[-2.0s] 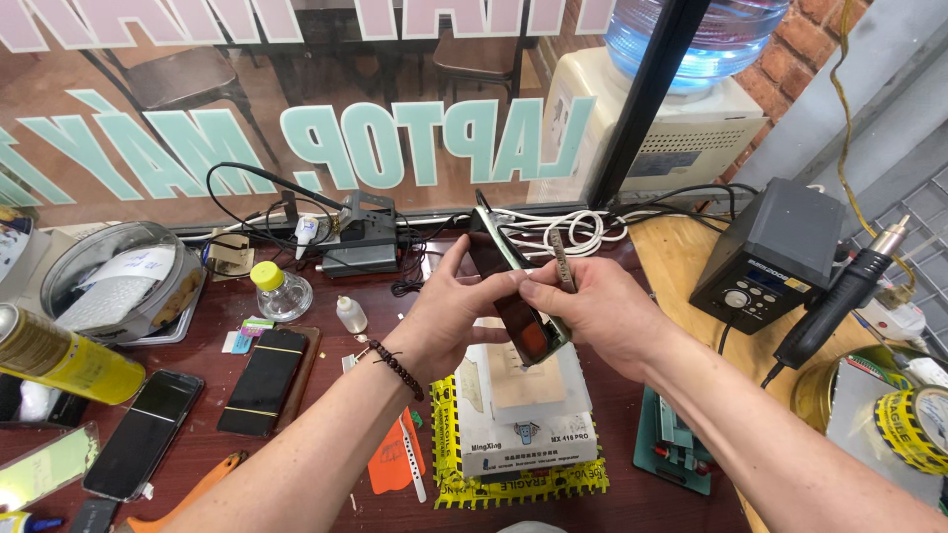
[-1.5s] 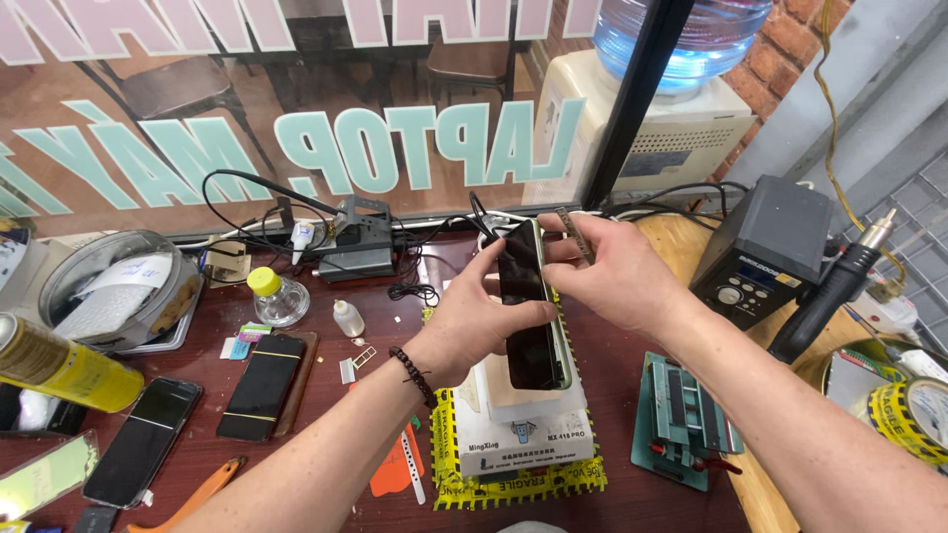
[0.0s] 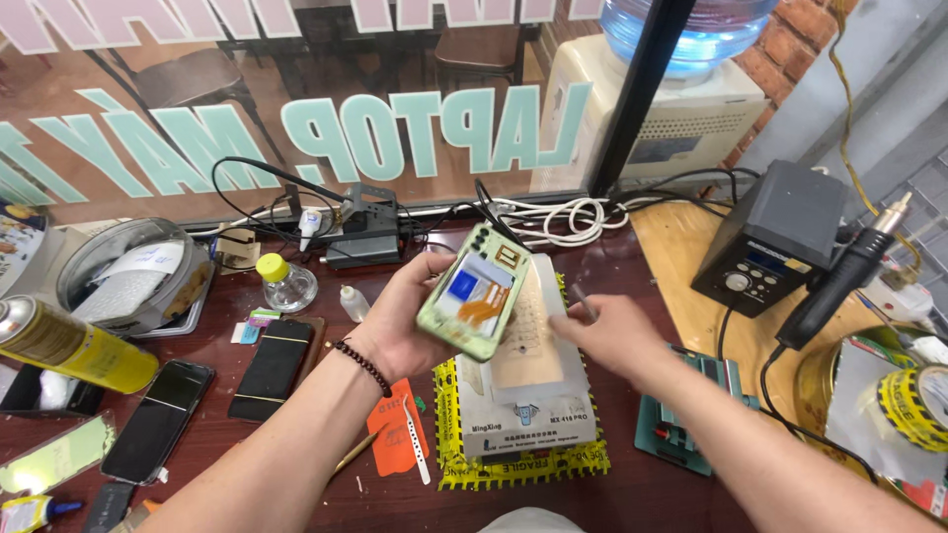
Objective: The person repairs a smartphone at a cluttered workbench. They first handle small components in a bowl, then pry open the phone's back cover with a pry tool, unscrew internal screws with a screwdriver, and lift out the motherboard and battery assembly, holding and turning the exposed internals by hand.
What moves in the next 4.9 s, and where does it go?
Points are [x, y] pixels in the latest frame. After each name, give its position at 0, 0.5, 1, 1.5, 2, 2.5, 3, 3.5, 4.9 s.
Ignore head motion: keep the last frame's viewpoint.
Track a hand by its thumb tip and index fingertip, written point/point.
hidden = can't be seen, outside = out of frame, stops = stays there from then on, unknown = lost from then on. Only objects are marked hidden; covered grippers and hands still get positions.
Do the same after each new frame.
light green smartphone with exposed internals: [476, 292] [510, 330] stops
flat metal pry tool: [581, 301] [604, 292] [450, 286] [327, 400] [316, 440] stops
brass precision screwdriver: [353, 453] [353, 453] [353, 453] [353, 453] [353, 453] [360, 434] [368, 386] [421, 311] [525, 239]
left hand: [454, 264]/[494, 277] [501, 334]/[489, 310] [450, 283]/[462, 293] [332, 350]/[336, 355] [324, 418]/[314, 410] [365, 456]/[363, 438] [385, 387]/[382, 393] [435, 305]/[449, 310] [485, 301]/[477, 292]
right hand: [558, 329]/[574, 325] [595, 301]/[585, 308] [481, 291]/[473, 289] [566, 327]/[569, 318] [523, 291]/[533, 288] [470, 260]/[476, 252] [491, 277]/[508, 265] [479, 275]/[474, 283] [512, 256]/[531, 200]

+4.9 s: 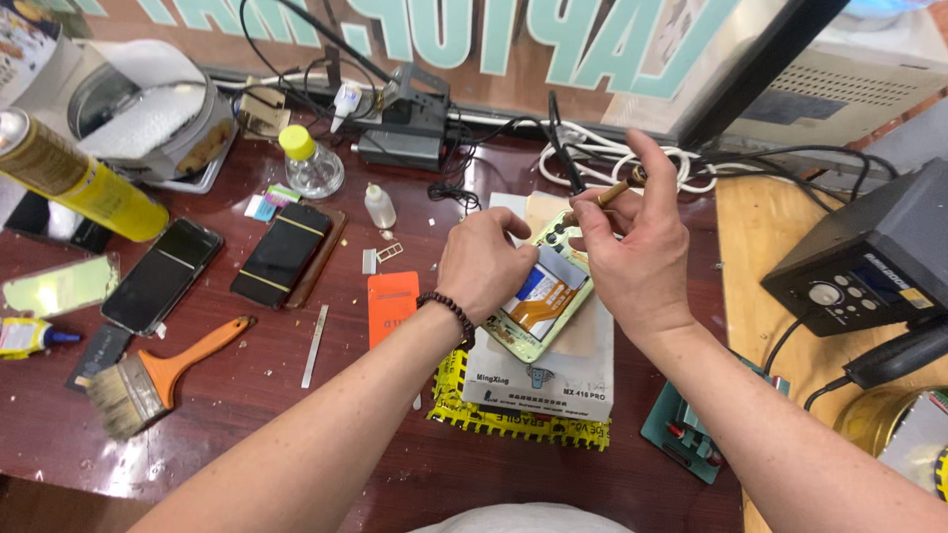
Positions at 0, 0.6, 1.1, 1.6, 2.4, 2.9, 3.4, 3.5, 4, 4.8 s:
brass precision screwdriver: [610, 192] [596, 211] [600, 208] [592, 203] [581, 200] hidden hidden hidden [713, 137] [617, 182]
left hand: [529, 248]/[521, 235] [536, 255]/[531, 245] [537, 256]/[530, 246] [537, 256]/[532, 244] [538, 254]/[533, 242] [518, 259]/[525, 248] [532, 250]/[535, 242] [537, 252]/[536, 241] [542, 253]/[531, 249] [553, 242]/[545, 222]
right hand: [580, 207]/[629, 140] [574, 220]/[602, 175] [576, 215]/[607, 169] [571, 212]/[599, 176] [558, 210]/[571, 170] [510, 265]/[468, 233] [527, 226]/[492, 201] [569, 152]/[542, 116] [696, 126]/[700, 111] [602, 189]/[611, 149]

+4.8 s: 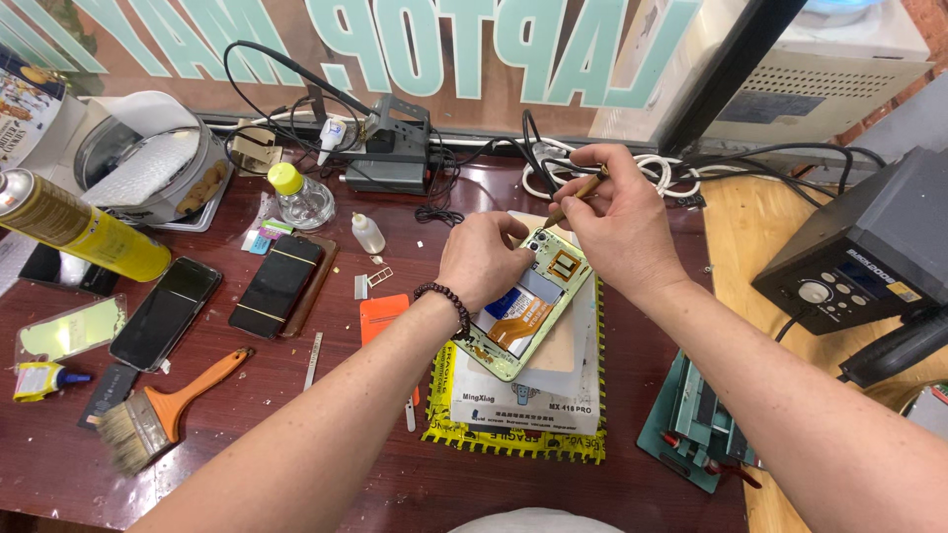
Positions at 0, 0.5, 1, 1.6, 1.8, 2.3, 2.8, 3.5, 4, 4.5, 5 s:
brass precision screwdriver: [579, 194] [542, 220] [538, 219] [539, 210] [539, 209] [542, 208] [540, 211] [575, 198] [571, 215] [568, 220] [565, 225]
left hand: [530, 255]/[522, 236] [531, 251]/[522, 235] [531, 250]/[523, 233] [516, 233]/[531, 233] [518, 233]/[530, 231] [516, 230]/[532, 214] [523, 241]/[536, 226] [525, 238]/[537, 233] [525, 232]/[532, 225] [522, 224]/[543, 195] [530, 232]/[560, 183]
right hand: [568, 201]/[574, 162] [531, 187]/[554, 185] [524, 202]/[535, 185] [530, 187]/[525, 180] [527, 180]/[514, 182] [532, 186]/[517, 180] [542, 193]/[518, 184] [571, 178]/[562, 172] [570, 195]/[562, 190] [552, 202]/[542, 183] [555, 195]/[573, 193]

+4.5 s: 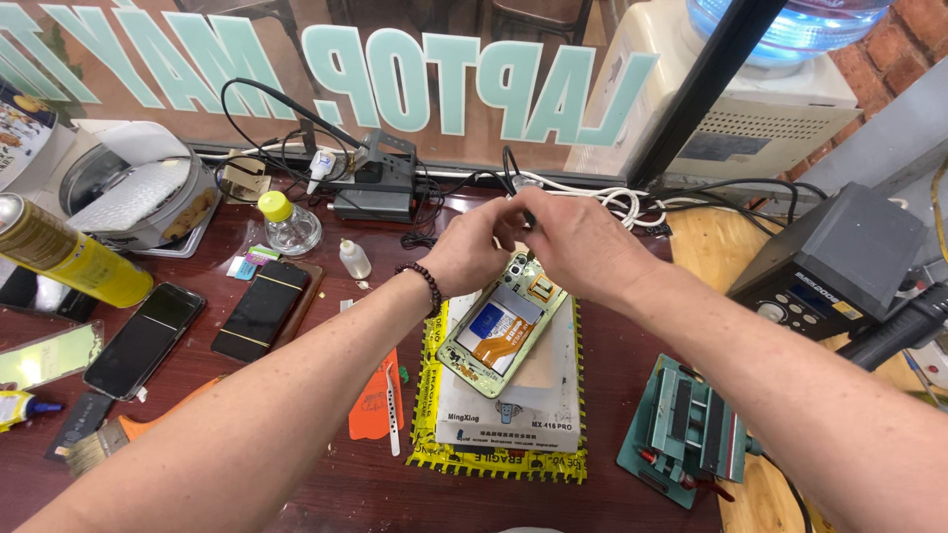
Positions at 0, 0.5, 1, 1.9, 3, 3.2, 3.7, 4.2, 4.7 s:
brass precision screwdriver: [545, 249] [543, 253] [545, 258] [537, 257] [586, 246] [598, 240] [558, 241] [547, 244] [525, 250]
left hand: [503, 253]/[522, 226] [511, 260]/[538, 215] [502, 235]/[511, 198] [485, 255]/[489, 238] [532, 272]/[560, 237] [529, 273]/[555, 238] [477, 234]/[475, 201] [468, 258]/[462, 233] [411, 261]/[416, 249]
right hand: [531, 233]/[522, 215] [533, 226]/[549, 225] [547, 230]/[556, 232] [538, 235]/[528, 225] [593, 225]/[585, 220] [607, 222]/[597, 213] [566, 220]/[557, 211] [553, 228]/[544, 220] [529, 230]/[514, 213]

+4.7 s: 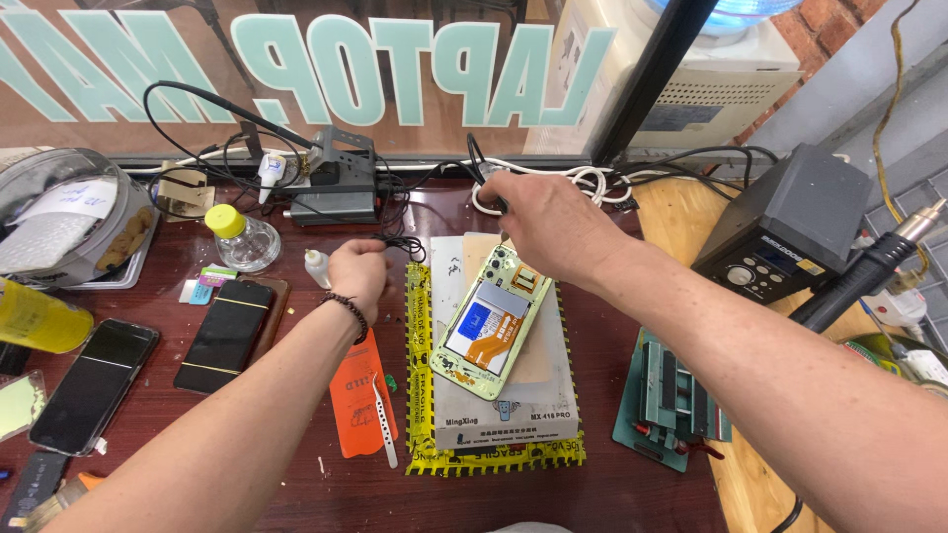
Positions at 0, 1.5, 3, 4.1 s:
brass precision screwdriver: [504, 237] [496, 225] [573, 232] [572, 247]
left hand: [382, 259]/[385, 246] [487, 242]/[491, 206] [500, 246]/[527, 220] [490, 248]/[519, 219]
right hand: [506, 217]/[488, 200] [506, 210]/[476, 202] [578, 220]/[567, 201] [579, 225]/[572, 218]

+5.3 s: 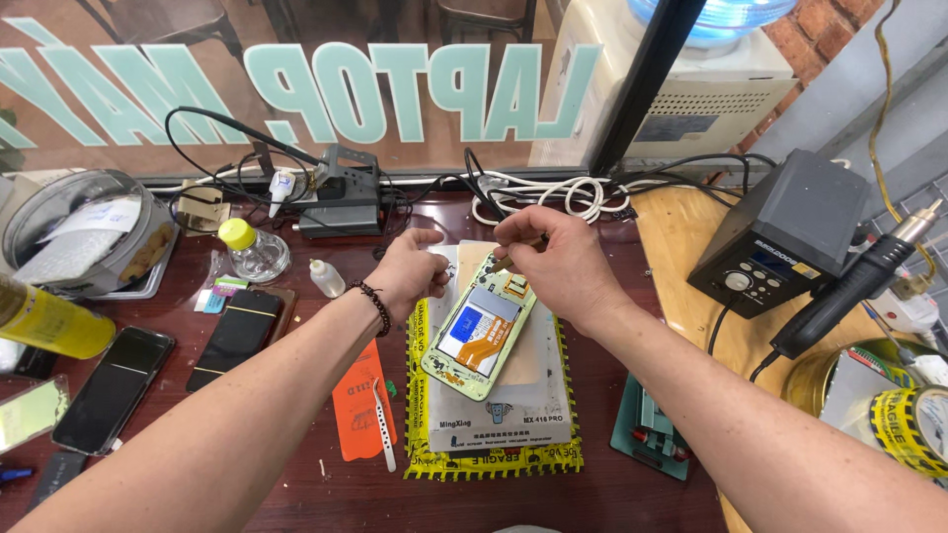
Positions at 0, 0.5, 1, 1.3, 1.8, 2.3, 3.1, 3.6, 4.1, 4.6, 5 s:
brass precision screwdriver: [507, 261] [505, 262] [492, 259] [483, 258] [482, 259] [480, 260] [478, 258] [478, 259] [479, 257] [489, 248] [525, 222]
left hand: [445, 265]/[441, 238] [444, 266]/[443, 242] [445, 267]/[442, 247] [442, 263]/[443, 249] [457, 278]/[457, 269] [453, 272]/[457, 265] [457, 273]/[464, 265] [465, 280]/[467, 275] [462, 278]/[465, 276] [463, 278]/[466, 261] [460, 255]/[461, 238]
right hand: [510, 247]/[498, 237] [504, 247]/[495, 238] [479, 250]/[466, 233] [491, 247]/[472, 234] [480, 250]/[483, 239] [464, 240]/[468, 229] [463, 240]/[444, 237] [474, 240]/[447, 239] [465, 242]/[444, 236] [491, 225]/[467, 221] [532, 195]/[524, 183]

